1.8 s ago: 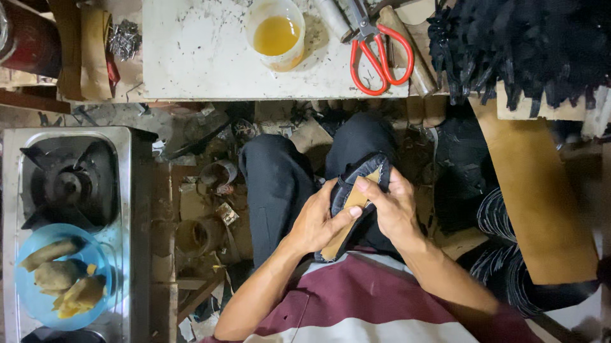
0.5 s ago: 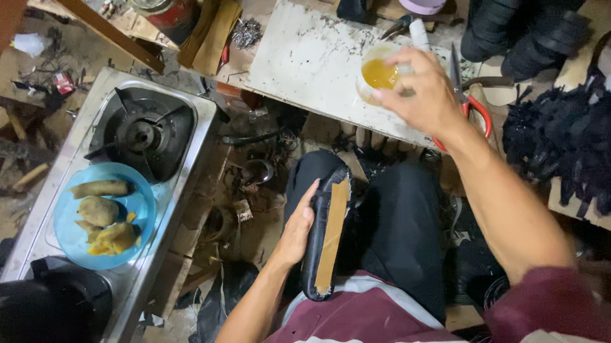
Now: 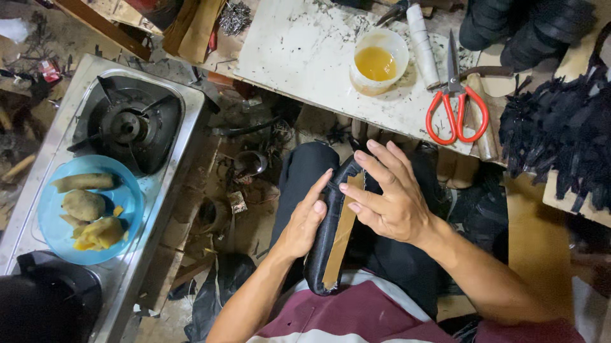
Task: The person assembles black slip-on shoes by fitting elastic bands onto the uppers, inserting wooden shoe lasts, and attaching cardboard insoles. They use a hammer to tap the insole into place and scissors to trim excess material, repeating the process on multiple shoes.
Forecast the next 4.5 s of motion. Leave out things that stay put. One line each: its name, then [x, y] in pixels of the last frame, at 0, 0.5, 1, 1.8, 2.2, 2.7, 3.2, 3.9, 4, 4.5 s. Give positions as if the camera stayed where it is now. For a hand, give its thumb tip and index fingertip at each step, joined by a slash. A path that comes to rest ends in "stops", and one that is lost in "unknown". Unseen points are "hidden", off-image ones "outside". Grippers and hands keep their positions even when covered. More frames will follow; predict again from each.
black shoe on wooden last: [336, 227] [340, 231] [321, 215] [324, 209] [330, 203] [313, 179] [345, 205] [343, 187] stops
left hand: [322, 202]/[328, 172] [330, 202]/[335, 174] [295, 186]/[310, 165] [295, 179]/[318, 159] [305, 171]/[327, 156] [276, 169]/[286, 146] [295, 190]/[338, 179] [321, 185]/[335, 163] stops
right hand: [352, 203]/[344, 187] [356, 204]/[352, 189] [368, 133]/[377, 122] [369, 163]/[349, 157] [352, 223]/[337, 204] [362, 237]/[350, 204] [407, 172]/[405, 139] [337, 234]/[335, 205] [338, 231]/[336, 203] [339, 229]/[336, 201]

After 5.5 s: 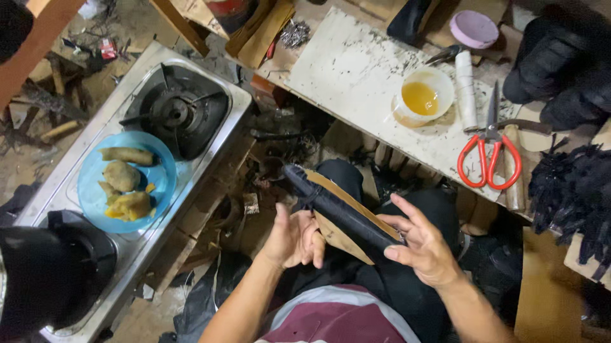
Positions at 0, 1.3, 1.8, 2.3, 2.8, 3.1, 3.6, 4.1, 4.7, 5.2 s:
black shoe on wooden last: [342, 213] outside outside [376, 1] stops
black shoe on wooden last: hidden outside outside outside outside outside [398, 216] [412, 285] [425, 291] [426, 285]
left hand: [274, 206]/[337, 213] [333, 12]/[341, 24] outside outside outside [317, 7]/outside [352, 248]/[378, 243] [396, 301]/[385, 251] [411, 323]/[408, 263] [408, 269]/[413, 245]
right hand: [390, 252]/[391, 197] [390, 243]/[396, 224] [390, 245]/[392, 231] [389, 245]/[390, 232] [387, 244]/[388, 230] [386, 239]/[391, 222] [408, 249]/[446, 201] [402, 313]/[440, 279] [597, 228]/outside [564, 245]/[586, 222]

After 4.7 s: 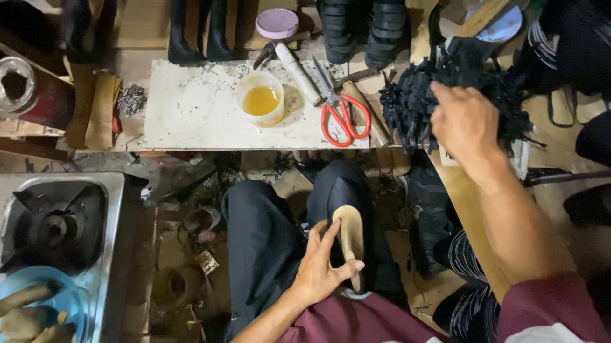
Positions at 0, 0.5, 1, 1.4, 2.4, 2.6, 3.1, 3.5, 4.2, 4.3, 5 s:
black ruffled elastic band: hidden hidden [338, 207] [364, 208] [357, 203] [358, 203] [357, 206] [357, 207] [355, 209] [356, 209] [353, 214]
left hand: [358, 266]/[335, 220] [333, 224]/[331, 202] [319, 209]/[323, 209] [343, 210]/[342, 211] [336, 202]/[334, 211] [336, 203]/[334, 211] [335, 205]/[333, 213] [333, 206]/[332, 212] [333, 210]/[332, 212] [333, 209]/[333, 212] [327, 212]/[327, 216]
right hand: [437, 111]/[436, 82] [415, 137]/[417, 112] [360, 203]/[361, 186] [387, 208]/[385, 194] [386, 203]/[383, 192] [385, 205]/[381, 194] [386, 208]/[384, 197] [386, 211]/[385, 199] [386, 212]/[388, 201] [386, 212]/[388, 200] [379, 215]/[382, 206]

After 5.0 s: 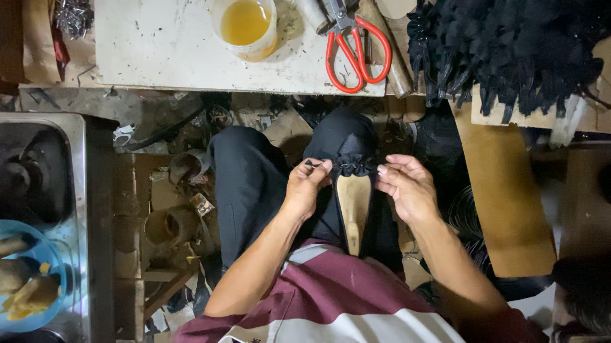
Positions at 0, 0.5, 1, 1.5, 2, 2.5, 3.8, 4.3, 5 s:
black shoe on wooden last: [353, 195] [341, 209] [341, 216] [340, 231] [348, 223] [388, 216] [390, 255] [390, 232] [242, 188]
black ruffled elastic band: [355, 167] [340, 183] [337, 198] [323, 213] [342, 215] [397, 196] [392, 268] [390, 239] [244, 165]
left hand: [327, 163]/[326, 167] [317, 174]/[316, 175] [316, 179]/[316, 180] [315, 192]/[328, 194] [333, 185]/[331, 187] [372, 185]/[373, 184] [379, 261]/[394, 233] [364, 247]/[394, 220] [263, 191]/[255, 161]
right hand: [385, 170]/[389, 159] [376, 184]/[381, 171] [370, 195]/[376, 182] [354, 232]/[365, 189] [376, 201]/[367, 163] [412, 168]/[405, 148] [433, 261]/[415, 214] [440, 218]/[424, 176] [260, 93]/[252, 73]

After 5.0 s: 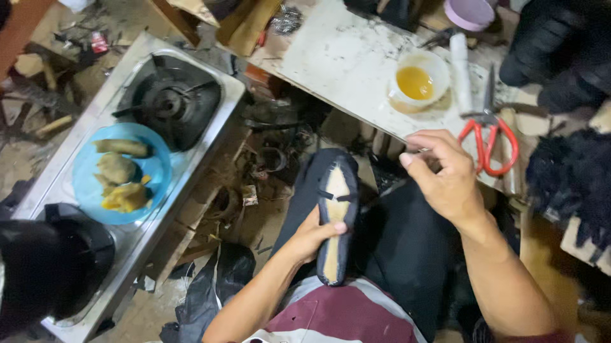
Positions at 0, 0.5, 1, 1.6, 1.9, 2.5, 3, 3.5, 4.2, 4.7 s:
black shoe on wooden last: [335, 217] [356, 216] stops
black ruffled elastic band: [335, 197] [402, 220] [402, 220] [402, 220] hidden hidden hidden hidden hidden hidden
tan cardboard strip: hidden hidden hidden [319, 104] [327, 122] [336, 123] [347, 107] [341, 90] [389, 60] [397, 79]
bunch of tan cardboard strips: hidden hidden hidden [315, 56] [335, 96] [336, 91] [344, 88] [353, 86] [341, 98] [321, 159]
left hand: [348, 228]/[341, 198] [357, 179]/[353, 161] [247, 34]/[243, 26] [277, 88]/[283, 90] [295, 103]/[300, 104] [303, 96]/[310, 96] [314, 95]/[319, 96] [316, 102]/[324, 103] [322, 95]/[329, 97] [307, 158]/[317, 159]
right hand: [407, 157]/[409, 140] [413, 174]/[414, 160] [432, 229]/[431, 218] [416, 220]/[417, 206] [399, 213]/[398, 198] [333, 147]/[355, 109] [341, 122]/[369, 84] [348, 124]/[378, 82] [385, 103]/[401, 73] [360, 152]/[387, 94]

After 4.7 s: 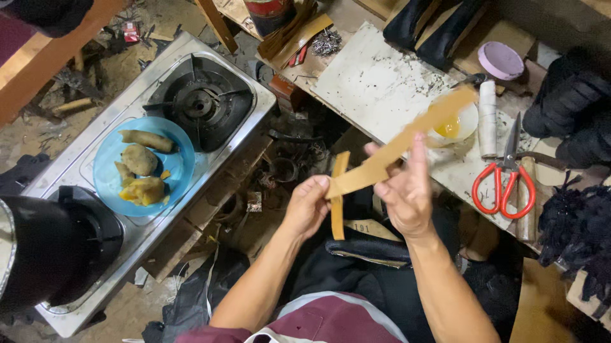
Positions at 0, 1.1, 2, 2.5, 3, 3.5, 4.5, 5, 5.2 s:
black shoe on wooden last: [368, 246] [368, 246] [368, 246] [378, 242] [381, 249] [376, 246] [377, 252] [391, 249] [402, 263]
black ruffled elastic band: hidden hidden hidden [406, 261] hidden hidden hidden [405, 231] [396, 235]
tan cardboard strip: [430, 122] [450, 161] [424, 231] [428, 249] [375, 246] [371, 244] [371, 249] [387, 251] [390, 266]
bunch of tan cardboard strips: [344, 187] [386, 203] [320, 65] [320, 65] hidden hidden hidden hidden hidden
left hand: [325, 180]/[333, 183] [362, 226]/[364, 205] [328, 197]/[335, 168] [340, 223]/[346, 209] [338, 222]/[350, 213] [346, 231]/[351, 213] [372, 250]/[373, 224] [391, 260]/[398, 233] [394, 272]/[400, 235]
right hand: [383, 185]/[417, 133] [384, 203]/[435, 164] [399, 266]/[424, 232] [431, 265]/[430, 247] [396, 252]/[392, 247] [390, 248]/[388, 242] [399, 259]/[400, 250] [442, 267]/[468, 245] [410, 284]/[451, 244]

